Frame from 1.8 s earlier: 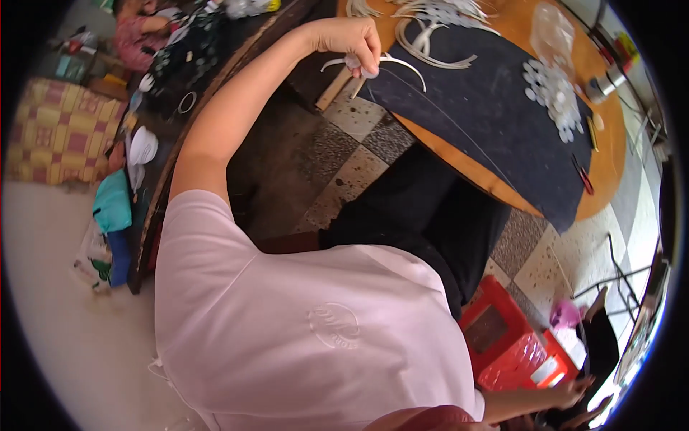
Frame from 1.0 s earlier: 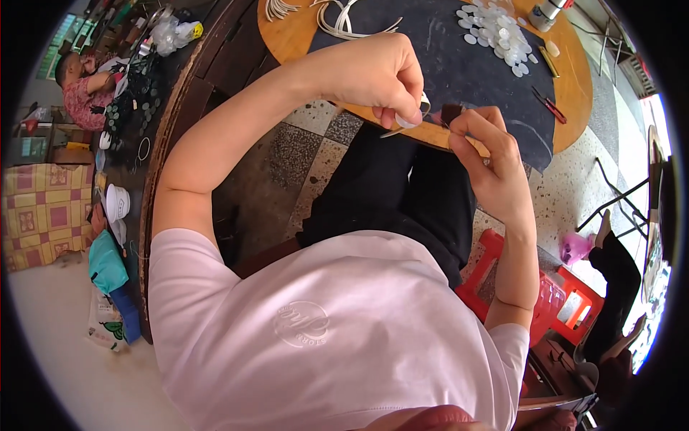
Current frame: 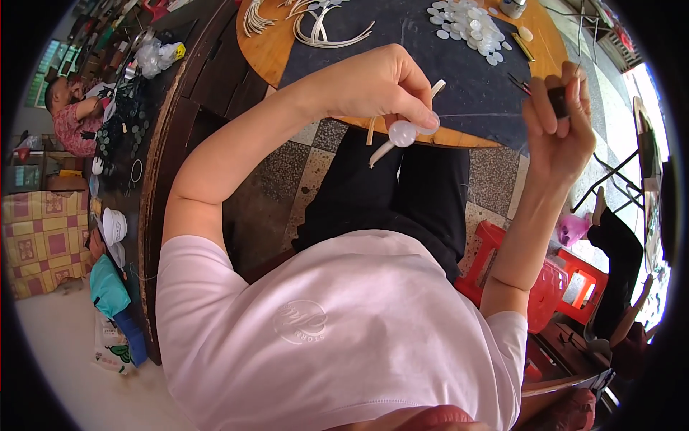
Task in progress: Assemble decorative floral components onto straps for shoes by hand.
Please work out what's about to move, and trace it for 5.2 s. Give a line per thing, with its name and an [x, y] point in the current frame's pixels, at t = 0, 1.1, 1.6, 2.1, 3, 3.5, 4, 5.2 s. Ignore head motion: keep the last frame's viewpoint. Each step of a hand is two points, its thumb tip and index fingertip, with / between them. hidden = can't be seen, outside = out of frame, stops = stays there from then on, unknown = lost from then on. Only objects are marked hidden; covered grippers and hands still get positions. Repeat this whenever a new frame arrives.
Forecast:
white shoe strap with translucent discs: [420, 122] [429, 132] [429, 150] [411, 152] [389, 126] [387, 110] [381, 104] [373, 106]
needle with thin white thread: [506, 115] [458, 72] [451, 86] [427, 78] [460, 85] [463, 88] [457, 107] [432, 114]
left hand: [433, 127]/[428, 129] [427, 119]/[447, 114] [425, 132]/[439, 138] [422, 140]/[422, 126] [398, 126]/[406, 99] [388, 109]/[404, 87] [380, 103]/[396, 78] [371, 109]/[373, 72]
right hand: [583, 88]/[572, 83] [497, 9]/[494, 22] [458, 12]/[457, 25] outside/[440, 14] [536, 44]/[515, 34] [518, 76]/[511, 70] [573, 92]/[574, 91] [428, 143]/[430, 138]

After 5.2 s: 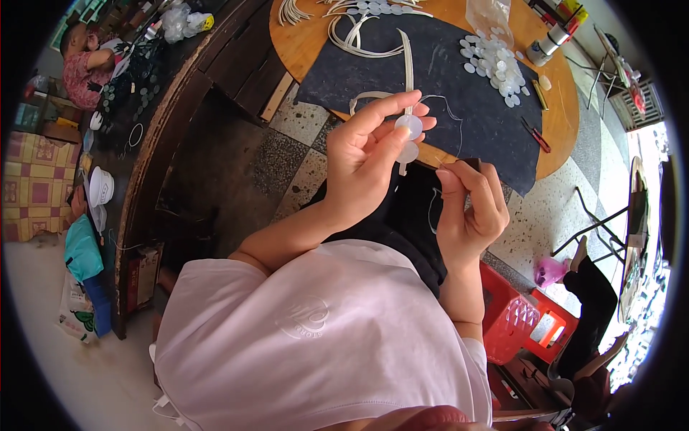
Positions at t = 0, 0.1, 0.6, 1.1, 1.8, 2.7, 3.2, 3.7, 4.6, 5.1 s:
white shoe strap with translucent discs: [408, 126] [408, 129] [406, 140] [409, 141] [427, 167] [426, 171] [436, 184] [440, 179] [454, 143] [451, 165]
needle with thin white thread: [459, 145] [458, 144] [435, 140] [427, 145] [413, 228] [410, 237] [427, 225] [427, 227] [467, 187] [449, 189]
left hand: [406, 128]/[416, 94] [405, 131]/[416, 97] [403, 142]/[418, 110] [396, 146]/[421, 117] [408, 182]/[427, 168] [407, 189]/[423, 170] [421, 198]/[430, 182] [428, 192]/[438, 179] [436, 142]/[462, 141] [445, 171]/[469, 152]
right hand: [449, 171]/[452, 167] [448, 168]/[450, 164] [436, 164]/[433, 151] [434, 169]/[431, 153] [431, 175]/[427, 178] [415, 178]/[411, 182] [430, 180]/[423, 178] [432, 172]/[433, 176] [528, 154]/[527, 145] [469, 154]/[462, 153]

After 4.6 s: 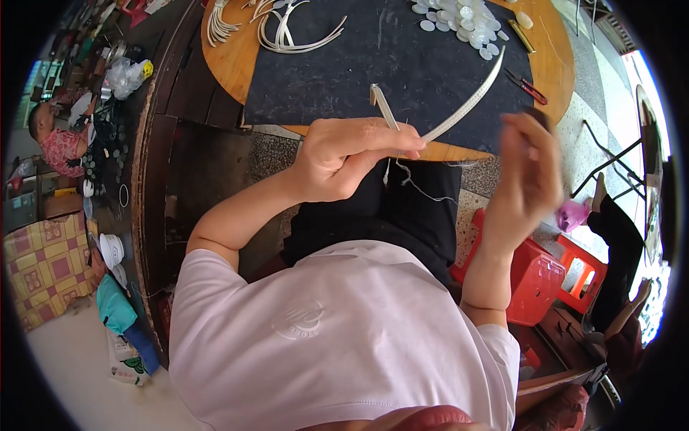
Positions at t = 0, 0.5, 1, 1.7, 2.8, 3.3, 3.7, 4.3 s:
white shoe strap with translucent discs: [407, 144] [402, 180] [397, 190] [230, 31] [317, 103] [392, 178] [402, 184] [383, 163]
needle with thin white thread: [433, 196] [405, 208] [371, 231] [367, 141] [394, 182] [395, 239] [401, 235] [431, 208]
left hand: [386, 147]/[414, 142] [398, 186]/[419, 163] [397, 191]/[413, 139] [199, 23]/outside [322, 105]/[341, 91] [387, 175]/[423, 141] [396, 182]/[417, 141] [383, 173]/[390, 107]
right hand: [511, 136]/[508, 124] [425, 158]/[415, 160] [420, 160]/[407, 160] [585, 220]/[588, 210] [544, 214]/[547, 205] [449, 171]/[452, 174] [438, 194]/[438, 194] [472, 192]/[469, 198]

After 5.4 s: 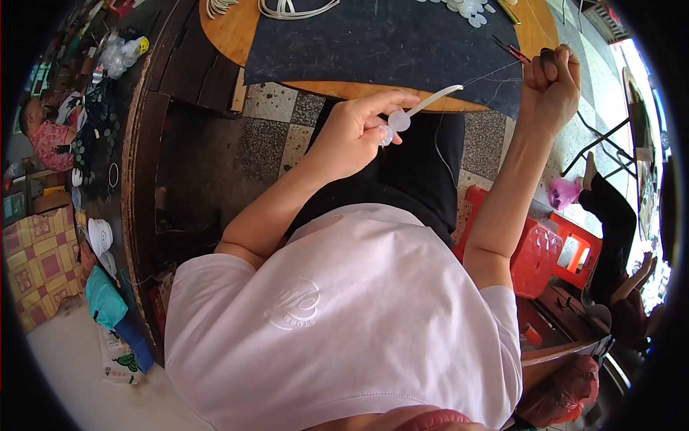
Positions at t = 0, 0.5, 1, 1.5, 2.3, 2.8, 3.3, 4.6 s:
white shoe strap with translucent discs: [399, 121] [392, 122] [379, 107] [383, 113] [412, 98] [409, 112] [407, 123] [138, 117]
needle with thin white thread: [497, 71] [484, 62] [479, 90] [472, 103] [473, 101] [480, 108] [483, 112] [395, 200]
left hand: [387, 133]/[412, 106] [406, 108]/[422, 93] [381, 92]/[394, 66] [387, 104]/[400, 67] [407, 132]/[440, 89] [401, 140]/[431, 111] [405, 137]/[426, 121] [128, 122]/[131, 109]
right hand: [565, 51]/[560, 50] [563, 27]/[553, 22] [546, 86]/[548, 83] [540, 92]/[537, 92] [526, 99]/[526, 98] [542, 101]/[538, 100] [556, 103]/[552, 101] [575, 263]/[573, 262]

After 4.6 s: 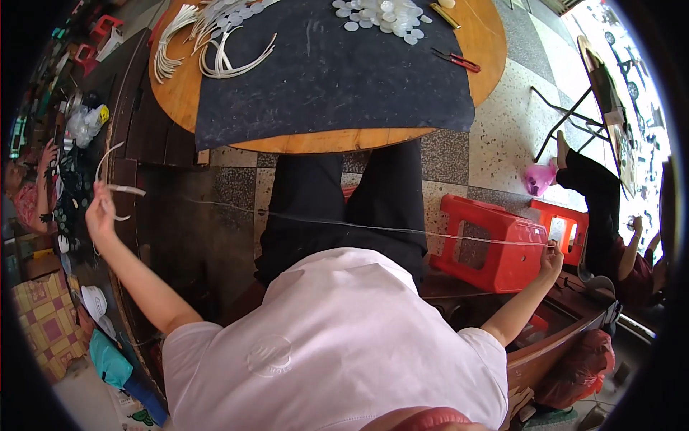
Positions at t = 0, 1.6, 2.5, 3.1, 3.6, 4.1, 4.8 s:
white shoe strap with translucent discs: [105, 189] [258, 136] [271, 112] [301, 130] [292, 131] [293, 153] [296, 156]
needle with thin white thread: [366, 226] [469, 66] [417, 161] [369, 152] [329, 120] [316, 150] [311, 154]
small white wax-like chunk: hidden hidden hidden [397, 46] [377, 59] stops
left hand: [97, 195]/[97, 181] [257, 129]/[268, 118] [267, 110]/[275, 88] [298, 129]/[304, 97] [285, 126]/[286, 91] [290, 152]/[287, 111] [293, 159]/[288, 114]
right hand: [559, 242]/[556, 241] [444, 26]/[442, 23] [446, 23]/[431, 19] [425, 66]/[410, 48] [382, 92]/[367, 81] [344, 172]/[321, 145] [344, 181]/[323, 147]

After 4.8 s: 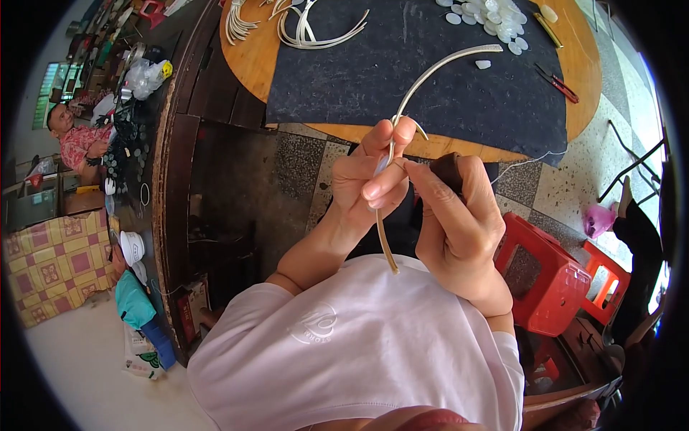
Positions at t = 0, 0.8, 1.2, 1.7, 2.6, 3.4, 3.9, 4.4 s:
white shoe strap with translucent discs: [384, 162] [421, 184] [425, 195] [427, 197] [432, 195] [439, 180] [433, 175] [168, 125]
needle with thin white thread: [402, 164] [503, 177] [504, 183] [510, 181] [512, 171] [450, 163] [454, 160] [441, 153]
left hand: [380, 163]/[384, 113] [424, 194]/[449, 163] [432, 204]/[456, 172] [429, 203]/[454, 165] [436, 201]/[466, 166] [448, 173]/[469, 143] [442, 173]/[467, 139] [172, 133]/[185, 114]
right hand: [430, 201]/[419, 163] [435, 176]/[430, 170] [428, 181]/[424, 174] [445, 185]/[427, 180] [454, 171]/[435, 166] [456, 166]/[459, 158] [469, 164]/[472, 162] [624, 299]/[627, 295]

